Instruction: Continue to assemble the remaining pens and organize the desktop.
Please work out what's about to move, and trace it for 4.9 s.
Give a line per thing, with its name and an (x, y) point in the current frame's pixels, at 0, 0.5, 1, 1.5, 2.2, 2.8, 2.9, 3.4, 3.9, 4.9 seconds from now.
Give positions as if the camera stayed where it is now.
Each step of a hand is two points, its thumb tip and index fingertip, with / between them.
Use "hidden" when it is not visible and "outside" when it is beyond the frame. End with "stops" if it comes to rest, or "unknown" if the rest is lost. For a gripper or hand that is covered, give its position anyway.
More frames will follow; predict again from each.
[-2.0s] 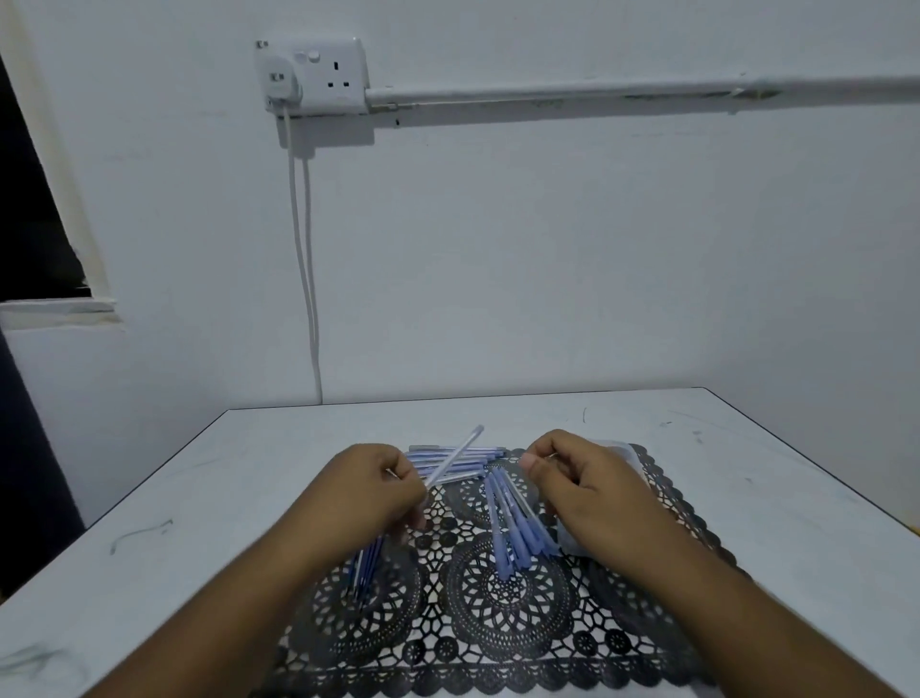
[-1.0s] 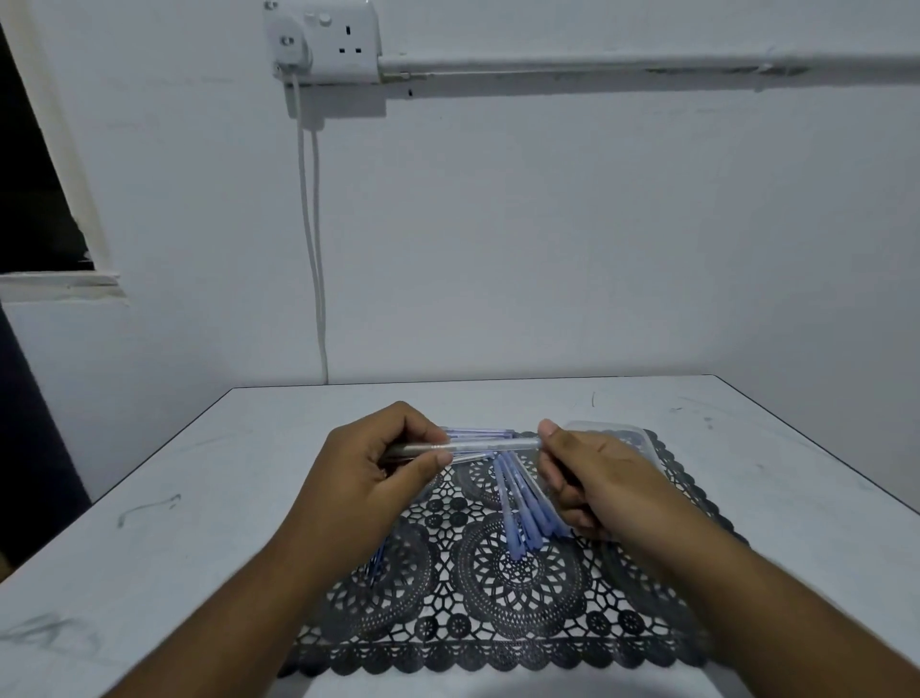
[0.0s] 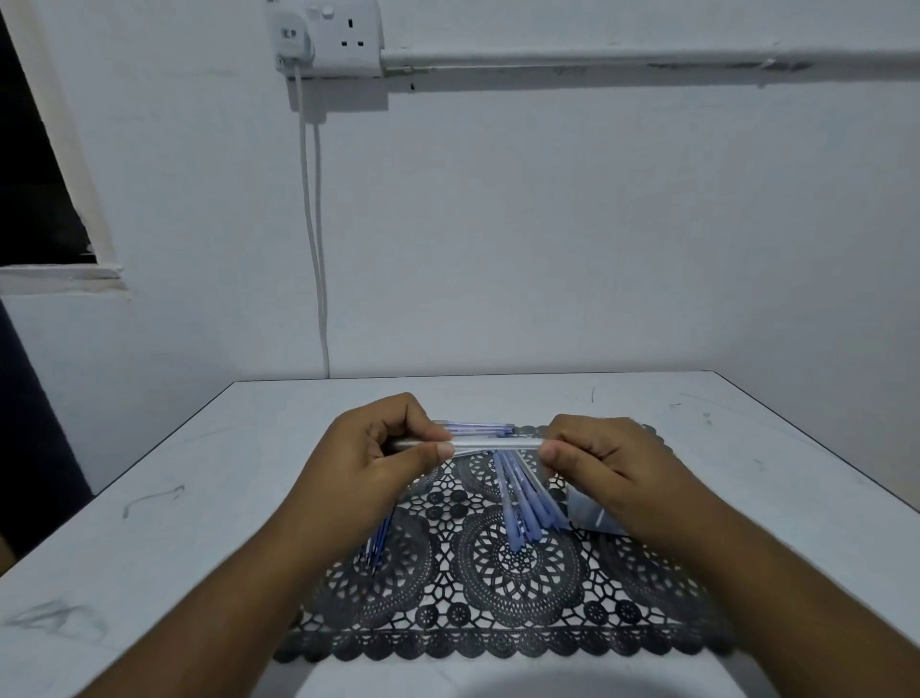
clear pen barrel with grey grip: (466, 445) (468, 448) (464, 443) (402, 442) (509, 574) (505, 572) (505, 572) (505, 572) (505, 572) (508, 548)
white pen refill: hidden hidden hidden (576, 346) (497, 396) (480, 421) (481, 421) (413, 437) (395, 484) (396, 511)
blue pen refill: hidden hidden hidden (592, 449) (592, 449) (592, 449) (592, 449) (592, 449) (592, 449) (593, 420)
left hand: (449, 445)/(444, 454) (449, 436)/(446, 456) (442, 432)/(442, 458) (419, 444)/(421, 458) (524, 574)/(508, 541) (444, 421)/(441, 420) (440, 416)/(437, 422) (401, 441)/(409, 431) (378, 496)/(377, 499) (502, 541)/(489, 536)
right hand: (540, 441)/(550, 477) (533, 442)/(552, 485) (535, 447)/(545, 448) (646, 353)/(647, 345) (571, 398)/(569, 401) (532, 421)/(533, 420) (534, 423)/(533, 425) (586, 404)/(565, 405) (597, 454)/(621, 463) (600, 430)/(613, 458)

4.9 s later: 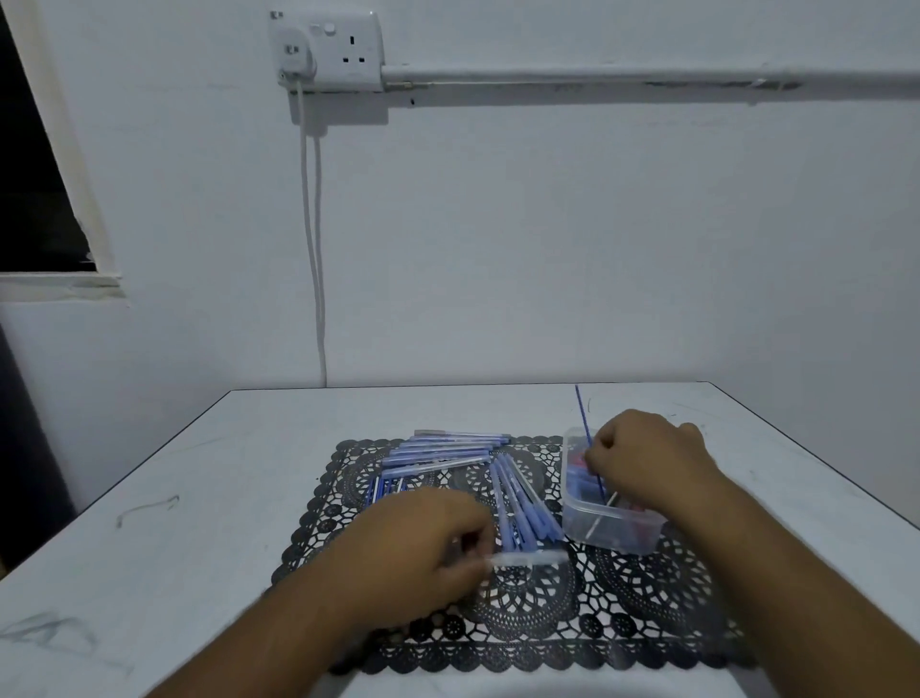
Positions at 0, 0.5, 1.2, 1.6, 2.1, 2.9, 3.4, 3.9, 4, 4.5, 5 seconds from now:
clear pen barrel with grey grip: (503, 560) (416, 423) (409, 423) (412, 427) (415, 437) (458, 454) (457, 454) (457, 461) stops
blue pen refill: (588, 432) (528, 409) (526, 427) (527, 426) (526, 438) hidden hidden hidden hidden hidden hidden
left hand: (498, 554)/(484, 548) (406, 432)/(406, 443) (394, 430)/(395, 437) (396, 434)/(396, 441) (400, 441)/(402, 448) (437, 462)/(437, 473) (436, 460)/(434, 475) (443, 466)/(438, 473) (442, 466)/(438, 474) (453, 473)/(446, 484) (448, 469)/(445, 482)
right hand: (595, 441)/(608, 469) (546, 434)/(573, 473) (550, 437)/(560, 471) (555, 437)/(542, 463) (553, 443)/(547, 468) (579, 408)/(542, 403) (523, 444)/(518, 454) (521, 456)/(514, 447) (519, 463)/(511, 453) (521, 445)/(527, 499) (519, 447)/(534, 485)

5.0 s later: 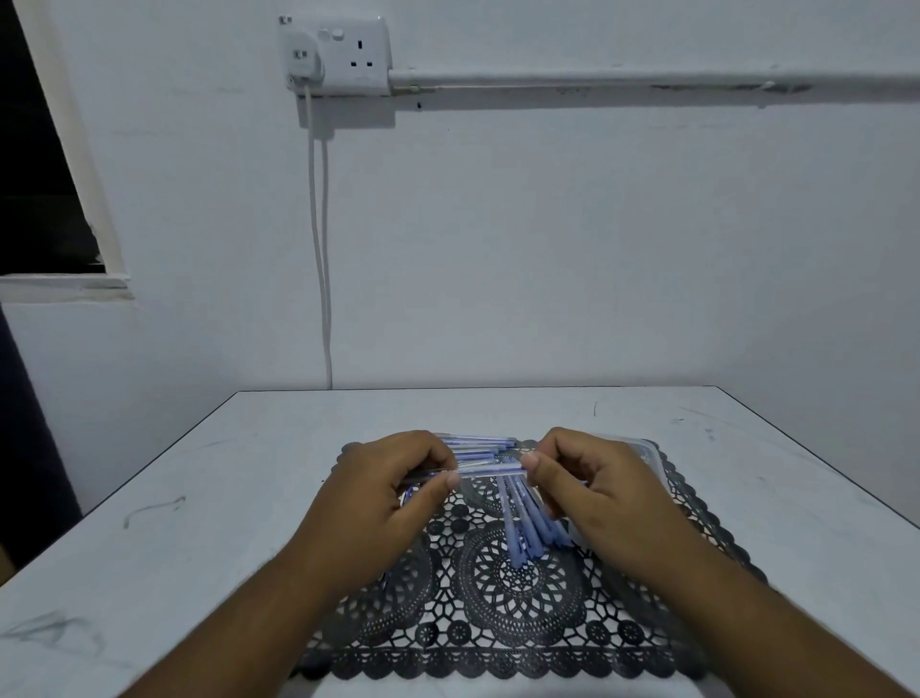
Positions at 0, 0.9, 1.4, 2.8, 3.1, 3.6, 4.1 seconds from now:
clear pen barrel with grey grip: (469, 471) (454, 446) (458, 459) (473, 462) (479, 459) (479, 459) hidden
clear pen barrel with blue grip: (509, 521) (509, 521) (509, 521) (509, 521) (509, 521) (506, 502) (484, 472)
left hand: (455, 473)/(451, 486) (452, 472)/(446, 483) (460, 471)/(451, 478) (445, 459)/(441, 461) (471, 455)/(459, 457) (510, 518)/(483, 537) (455, 481)/(462, 485)
right hand: (526, 452)/(541, 491) (527, 459)/(528, 475) (538, 445)/(546, 497) (573, 426)/(577, 461) (573, 428)/(582, 465) (566, 434)/(574, 471) (556, 427)/(543, 485)

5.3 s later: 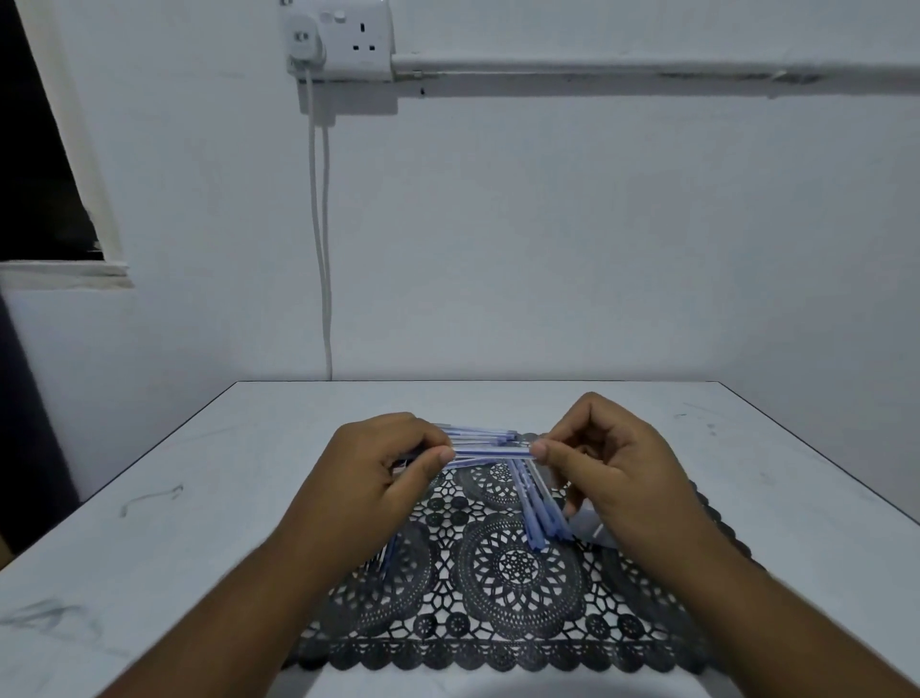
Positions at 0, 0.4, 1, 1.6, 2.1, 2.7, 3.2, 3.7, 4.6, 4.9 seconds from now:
clear pen barrel with blue grip: (467, 452) (429, 435) (495, 557) (485, 546) (485, 546) (485, 546) (485, 546) (490, 539) (467, 463) (456, 451)
blue pen refill: hidden (513, 422) (530, 397) (499, 432) (480, 458) (379, 486) (355, 497) (326, 510) hidden hidden
white pen refill: hidden (611, 516) (611, 516) (611, 516) (611, 516) (611, 516) (611, 516) (611, 516) (619, 458) (588, 451)
left hand: (449, 442)/(450, 463) (418, 427)/(422, 447) (492, 546)/(480, 544) (468, 472)/(472, 452) (466, 461)/(452, 468) (374, 495)/(360, 514) (431, 462)/(398, 489) (503, 542)/(498, 516) (458, 476)/(456, 487) (444, 467)/(444, 479)
right hand: (537, 444)/(555, 452) (576, 418)/(564, 412) (597, 399)/(591, 403) (561, 422)/(558, 428) (527, 440)/(524, 441) (616, 405)/(618, 442) (604, 469)/(627, 476) (607, 471)/(619, 471) (603, 438)/(630, 455) (575, 439)/(587, 455)

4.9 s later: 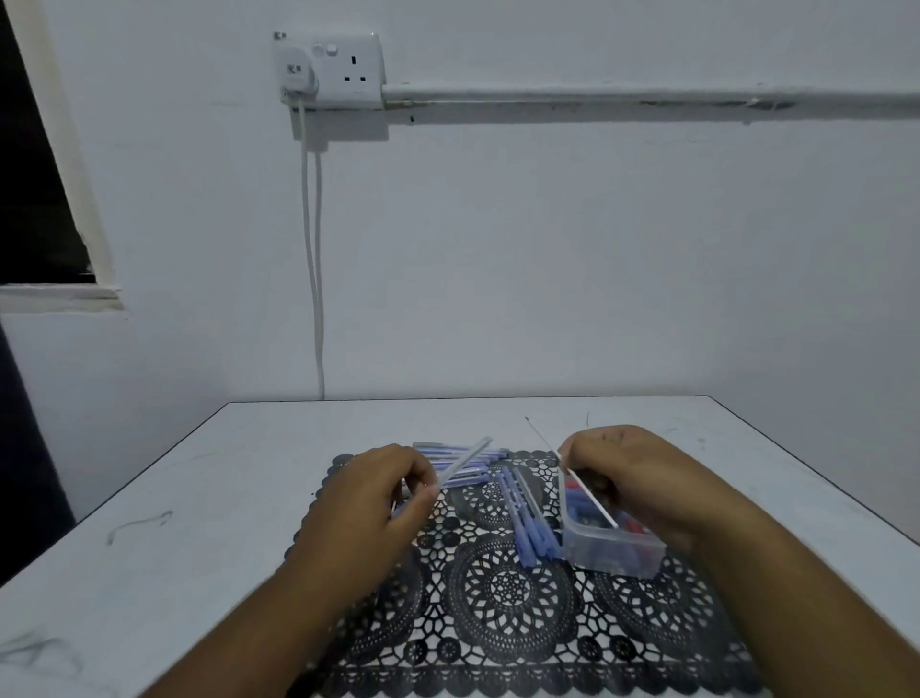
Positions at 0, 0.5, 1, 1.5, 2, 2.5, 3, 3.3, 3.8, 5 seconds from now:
clear pen barrel with blue grip: (446, 474) (427, 461) (421, 456) (426, 461) (425, 465) (432, 478) (457, 489) (459, 487) (451, 475) (451, 469)
white pen refill: (572, 474) (571, 468) (532, 456) (534, 452) (534, 455) (517, 475) hidden hidden hidden hidden
left hand: (434, 490)/(434, 502) (417, 479)/(417, 484) (404, 472)/(409, 477) (410, 472)/(414, 475) (408, 473)/(413, 474) (421, 482)/(422, 478) (447, 500)/(443, 508) (447, 498)/(441, 506) (436, 487)/(436, 493) (441, 472)/(443, 481)
right hand: (564, 459)/(575, 475) (555, 456)/(562, 465) (544, 456)/(545, 469) (547, 442)/(547, 456) (544, 447)/(544, 461) (540, 461)/(550, 477) (586, 439)/(575, 420) (544, 430)/(524, 446) (522, 451)/(533, 445) (520, 457)/(513, 447)

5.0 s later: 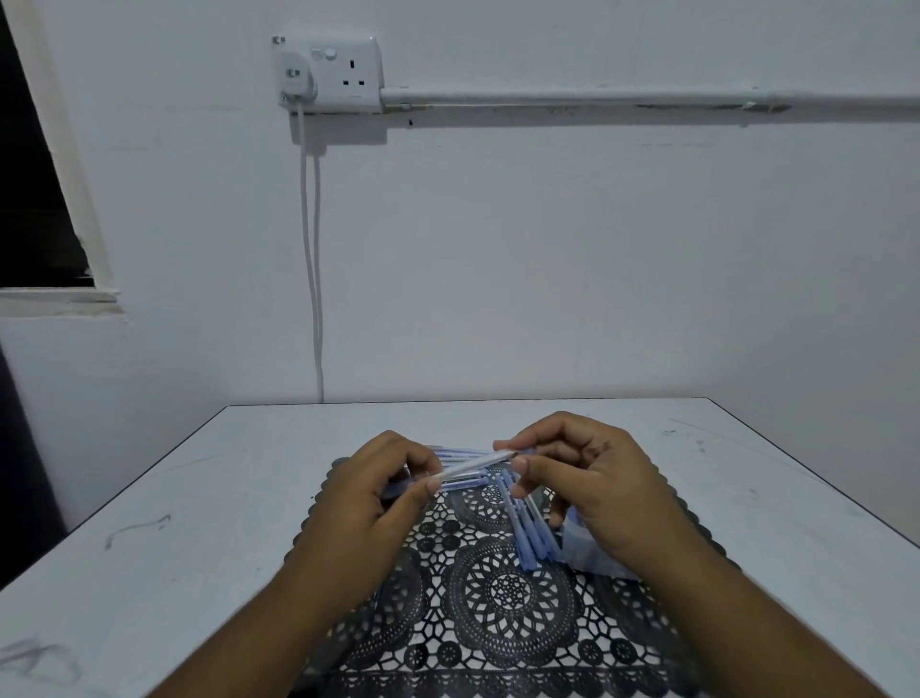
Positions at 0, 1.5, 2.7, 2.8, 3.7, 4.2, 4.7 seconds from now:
clear pen barrel with blue grip: (451, 472) (455, 479) (441, 497) stops
blue ballpoint pen: (517, 525) (517, 525) (517, 525) (517, 525) (500, 472) (464, 457) (456, 475)
left hand: (441, 475)/(443, 484) (440, 480)/(442, 489) (434, 486)/(429, 477) (440, 481)/(430, 474) (496, 489)/(474, 504) (436, 467)/(444, 464) (436, 476)/(440, 484)
right hand: (520, 460)/(512, 449) (514, 470)/(525, 485) (560, 420)/(564, 461) (563, 419)/(565, 462) (552, 439)/(565, 471) (534, 429)/(533, 498) (517, 461)/(547, 514)

